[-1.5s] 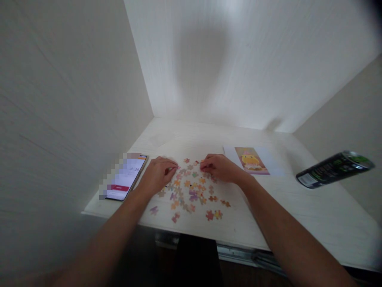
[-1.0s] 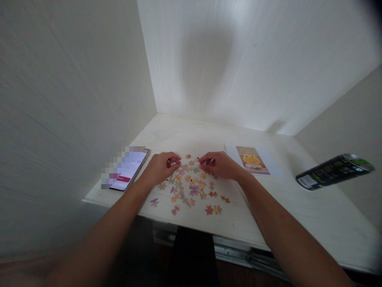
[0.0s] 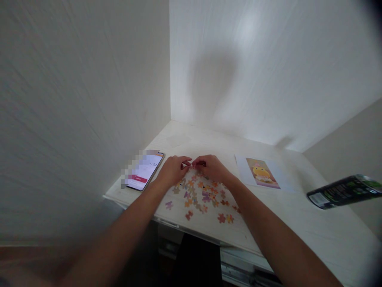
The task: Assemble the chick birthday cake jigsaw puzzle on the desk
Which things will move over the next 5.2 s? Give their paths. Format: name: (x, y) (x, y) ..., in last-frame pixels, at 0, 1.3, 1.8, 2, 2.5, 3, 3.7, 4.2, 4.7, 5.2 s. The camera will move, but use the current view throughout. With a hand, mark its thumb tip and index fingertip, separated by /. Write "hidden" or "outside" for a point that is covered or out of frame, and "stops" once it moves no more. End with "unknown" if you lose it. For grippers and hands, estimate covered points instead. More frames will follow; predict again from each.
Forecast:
pink puzzle piece: hidden (225, 178) (224, 178) (221, 180) (201, 167) (198, 167) stops
left hand: (189, 167)/(193, 160) (190, 169)/(190, 166) (189, 171)/(194, 168) (192, 173)/(198, 171) (192, 174)/(199, 173) (191, 173)/(198, 172) (192, 173)/(198, 173) (192, 173)/(198, 173) (181, 156)/(183, 154) (160, 149)/(167, 154)
right hand: (198, 166)/(193, 167) (228, 185)/(228, 183) (230, 185)/(228, 185) (224, 182)/(224, 181) (204, 169)/(202, 169) (203, 166)/(199, 166) (202, 164)/(198, 164) (201, 165)/(196, 165) (214, 156)/(212, 154) (206, 167)/(205, 167)

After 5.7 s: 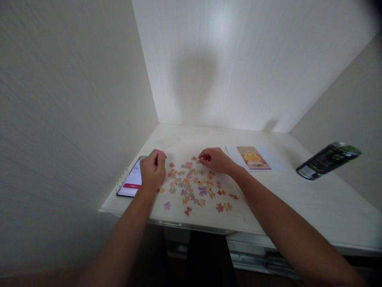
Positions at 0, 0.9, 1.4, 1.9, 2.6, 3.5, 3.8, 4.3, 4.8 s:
pink puzzle piece: hidden hidden (220, 182) (203, 166) (193, 164) stops
left hand: (165, 155)/(168, 162) (182, 171)/(179, 174) (184, 170)/(186, 167) (186, 173)/(192, 168) (185, 173)/(191, 168) (185, 173)/(192, 167) (173, 163)/(179, 159) (175, 168)/(179, 164) (176, 169)/(180, 165)
right hand: (202, 161)/(200, 160) (214, 161)/(219, 164) (222, 187)/(222, 182) (206, 169)/(203, 168) (195, 164)/(194, 163) (197, 163)/(193, 163) (209, 150)/(205, 148) (207, 153)/(206, 152) (205, 166)/(205, 165)

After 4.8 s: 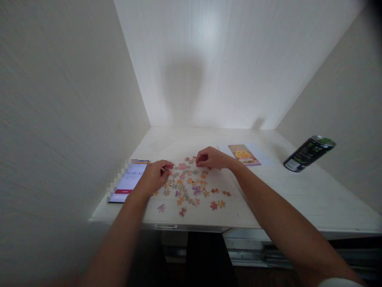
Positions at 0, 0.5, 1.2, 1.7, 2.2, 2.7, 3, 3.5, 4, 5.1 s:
left hand: (169, 171)/(173, 167) (169, 170)/(171, 166) (170, 172)/(171, 160) (162, 167)/(163, 159) (151, 172)/(153, 165) (151, 178)/(156, 171) (152, 187)/(155, 181) (161, 193)/(163, 189) (162, 191)/(162, 184) (163, 184)/(158, 170)
right hand: (198, 166)/(198, 166) (206, 169)/(208, 168) (204, 154)/(208, 156) (203, 154)/(207, 155) (204, 152)/(207, 153) (203, 153)/(206, 154) (203, 153)/(205, 154) (202, 153)/(205, 154) (207, 148)/(208, 149) (205, 157)/(201, 155)

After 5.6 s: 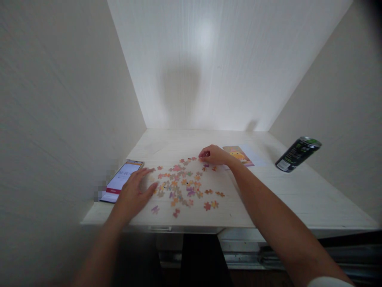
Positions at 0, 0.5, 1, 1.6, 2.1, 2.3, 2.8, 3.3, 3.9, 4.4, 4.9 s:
pale pink puzzle piece: hidden hidden hidden hidden (190, 196) (188, 195) (179, 165) (177, 165) (177, 167) stops
left hand: (156, 184)/(152, 171) (157, 189)/(154, 176) (157, 190)/(154, 178) (158, 191)/(155, 179) (162, 186)/(162, 176) (174, 182)/(177, 174) (178, 186)/(180, 175) (178, 186)/(180, 175) (178, 187)/(181, 175) (177, 185)/(180, 176) (172, 182)/(177, 179)
right hand: (202, 160)/(200, 159) (203, 159)/(199, 160) (197, 166)/(191, 167) (202, 196)/(199, 192) (200, 194)/(199, 196) (200, 199)/(195, 201) (182, 165)/(181, 165) (179, 164)/(179, 164) (179, 166)/(180, 166) (189, 169)/(188, 169) (191, 177)/(188, 176)

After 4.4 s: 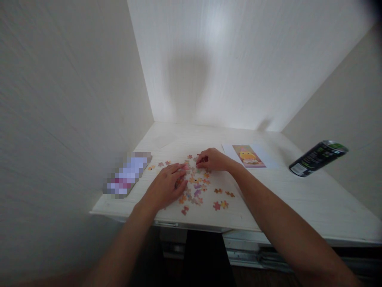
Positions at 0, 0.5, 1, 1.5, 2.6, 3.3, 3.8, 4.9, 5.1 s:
left hand: (186, 182)/(189, 173) (181, 178)/(186, 175) (184, 183)/(187, 182) (215, 226)/(215, 197) (219, 227)/(210, 193) (169, 200)/(171, 190) (167, 207)/(166, 202) (213, 236)/(209, 197) (208, 232)/(209, 202)
right hand: (198, 166)/(197, 166) (201, 174)/(196, 172) (203, 180)/(197, 178) (209, 180)/(205, 176) (194, 169)/(189, 170) (206, 173)/(205, 171) (224, 193)/(224, 185) (222, 160)/(219, 159) (223, 164)/(219, 162)

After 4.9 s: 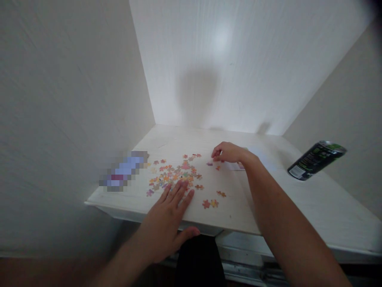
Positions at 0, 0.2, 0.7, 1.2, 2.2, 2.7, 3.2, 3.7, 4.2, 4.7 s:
coral red puzzle piece: (206, 204) (206, 204) (206, 204) (206, 204) (206, 204) (206, 204) (206, 204) (208, 201) (207, 185) (209, 183)
left hand: (198, 232)/(196, 194) (193, 228)/(195, 197) (133, 235)/(141, 223) (133, 227)/(140, 220) (133, 226)/(138, 223) (133, 228)/(138, 224) (147, 221)/(153, 214) (210, 237)/(215, 211) (217, 227)/(214, 200) (207, 220)/(204, 195)
right hand: (216, 161)/(213, 159) (217, 164)/(213, 163) (213, 172)/(209, 168) (198, 169)/(199, 170) (195, 163)/(192, 164) (194, 169)/(193, 164) (200, 174)/(203, 172) (208, 176)/(208, 175) (211, 179)/(208, 179) (210, 181)/(210, 181)

